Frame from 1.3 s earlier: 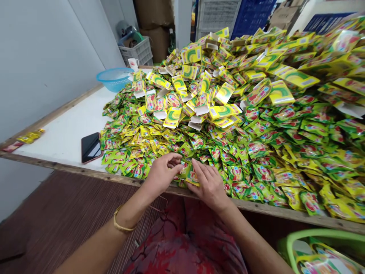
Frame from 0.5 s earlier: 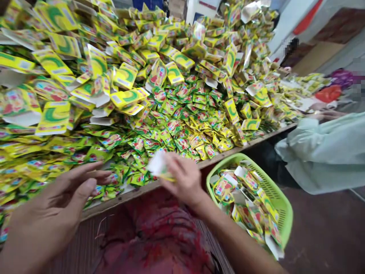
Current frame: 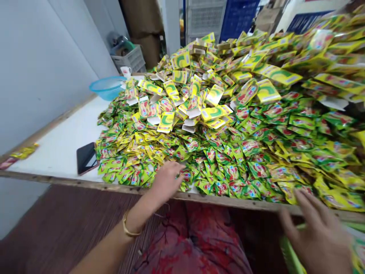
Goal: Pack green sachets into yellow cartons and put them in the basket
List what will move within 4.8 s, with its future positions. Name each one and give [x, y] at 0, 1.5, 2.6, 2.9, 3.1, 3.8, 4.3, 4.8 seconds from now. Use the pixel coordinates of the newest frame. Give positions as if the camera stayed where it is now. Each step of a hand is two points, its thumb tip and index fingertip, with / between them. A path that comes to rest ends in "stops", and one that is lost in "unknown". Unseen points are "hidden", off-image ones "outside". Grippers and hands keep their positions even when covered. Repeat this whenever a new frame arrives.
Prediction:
yellow carton: [214, 113] [214, 113] [199, 173] [198, 178] [195, 176] [179, 182] [175, 176] [174, 179]
green sachets: hidden hidden [157, 167] [154, 168] [152, 166] [167, 162] [168, 166] hidden
left hand: [181, 172]/[186, 166] [164, 159]/[159, 151] [159, 166]/[157, 166] [157, 167]/[155, 169] [157, 162]/[158, 166] [164, 156]/[165, 158] [171, 160]/[169, 172] [171, 168]/[174, 174]

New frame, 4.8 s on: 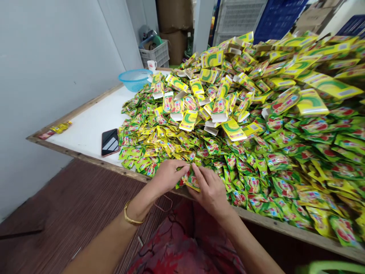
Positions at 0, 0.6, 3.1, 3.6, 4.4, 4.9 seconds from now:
yellow carton: [233, 129] [233, 129] [233, 129] [233, 129] [234, 129] [223, 178]
green sachets: hidden hidden hidden hidden [165, 158] [172, 170]
left hand: [190, 167]/[191, 174] [188, 168]/[191, 169] [213, 160]/[215, 161] [193, 151]/[191, 157] [171, 156]/[164, 159] [174, 169]/[173, 170]
right hand: [189, 183]/[193, 163] [189, 186]/[192, 165] [308, 208]/[320, 197] [235, 177]/[235, 168] [233, 133]/[232, 129] [226, 160]/[223, 158]

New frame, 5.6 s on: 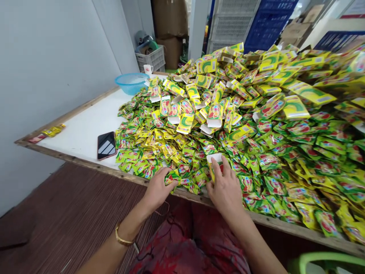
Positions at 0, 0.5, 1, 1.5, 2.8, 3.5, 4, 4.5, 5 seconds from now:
yellow carton: [216, 167] [203, 173] [202, 172] [197, 177] [199, 177] [228, 187] hidden hidden hidden
green sachets: [171, 179] [192, 151] [192, 159] hidden hidden hidden hidden hidden hidden
left hand: [174, 181]/[173, 175] [196, 148]/[194, 142] [197, 158]/[198, 156] [197, 164]/[196, 172] [197, 168]/[196, 178] unknown
right hand: [212, 179]/[211, 160] [199, 179]/[201, 160] [199, 175]/[205, 157] [194, 179]/[199, 160] [195, 180]/[202, 159] [223, 195]/[234, 172] outside [252, 185]/[249, 171] [232, 185]/[228, 173]

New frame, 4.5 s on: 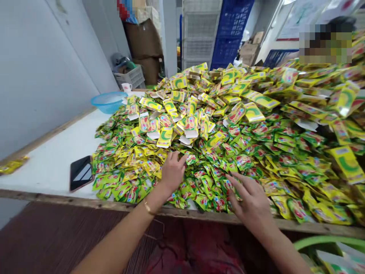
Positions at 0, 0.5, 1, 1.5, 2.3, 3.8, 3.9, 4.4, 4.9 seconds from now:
yellow carton: [192, 126] [192, 126] [192, 126] [190, 128] [172, 177] [172, 186] [172, 185] stops
green sachets: hidden [149, 163] [152, 164] [153, 180] [152, 169] [164, 170] stops
left hand: [182, 164]/[188, 156] [152, 162]/[154, 166] [152, 164]/[153, 163] [151, 176]/[148, 177] [147, 168]/[145, 168] [167, 175]/[170, 168] [169, 174]/[168, 168] [170, 170]/[170, 167] [168, 179]/[171, 171]
right hand: [231, 189]/[226, 176] [214, 192]/[209, 181] [202, 158]/[196, 149] [192, 129]/[181, 126] [172, 185]/[170, 165] [172, 191]/[171, 170] [172, 191]/[173, 169] stops

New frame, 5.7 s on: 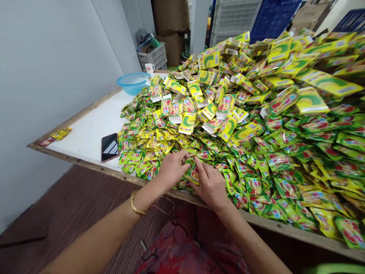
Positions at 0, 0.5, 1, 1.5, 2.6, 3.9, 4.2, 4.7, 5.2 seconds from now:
yellow carton: [193, 174] [192, 175] [203, 176] outside hidden hidden hidden hidden hidden
yellow carton: [225, 106] [225, 106] [225, 106] [225, 106] [225, 106] [206, 178] [204, 179] [200, 179] [198, 178]
green sachets: hidden hidden hidden hidden hidden [176, 169] [186, 167] [188, 167] [187, 163]
left hand: [187, 165]/[188, 163] [191, 170]/[195, 176] unknown
right hand: [189, 177]/[195, 157] [188, 178]/[193, 159] [200, 185]/[205, 163] outside [218, 195]/[215, 182] [209, 177]/[204, 166] [196, 186]/[199, 164] [194, 182]/[194, 164] [192, 181]/[194, 162]

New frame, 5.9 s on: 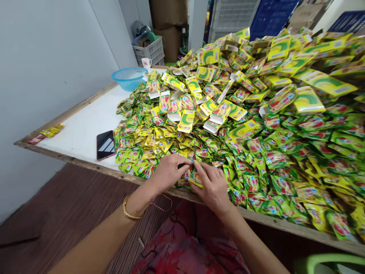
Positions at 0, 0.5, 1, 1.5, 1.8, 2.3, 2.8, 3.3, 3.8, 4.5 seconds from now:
yellow carton: [196, 177] [198, 177] [199, 179] [199, 174] [198, 176] [202, 177] outside hidden hidden hidden
left hand: [189, 166]/[194, 166] [197, 173]/[198, 164] [195, 169]/[198, 169] [191, 166]/[195, 159] [194, 170]/[197, 169] unknown
right hand: [191, 180]/[195, 160] [195, 181]/[204, 164] [198, 181]/[200, 164] [195, 177]/[202, 160] [198, 178]/[202, 160] [198, 187]/[202, 166] outside [266, 202]/[269, 188] [236, 196]/[235, 184] [223, 135]/[216, 127]

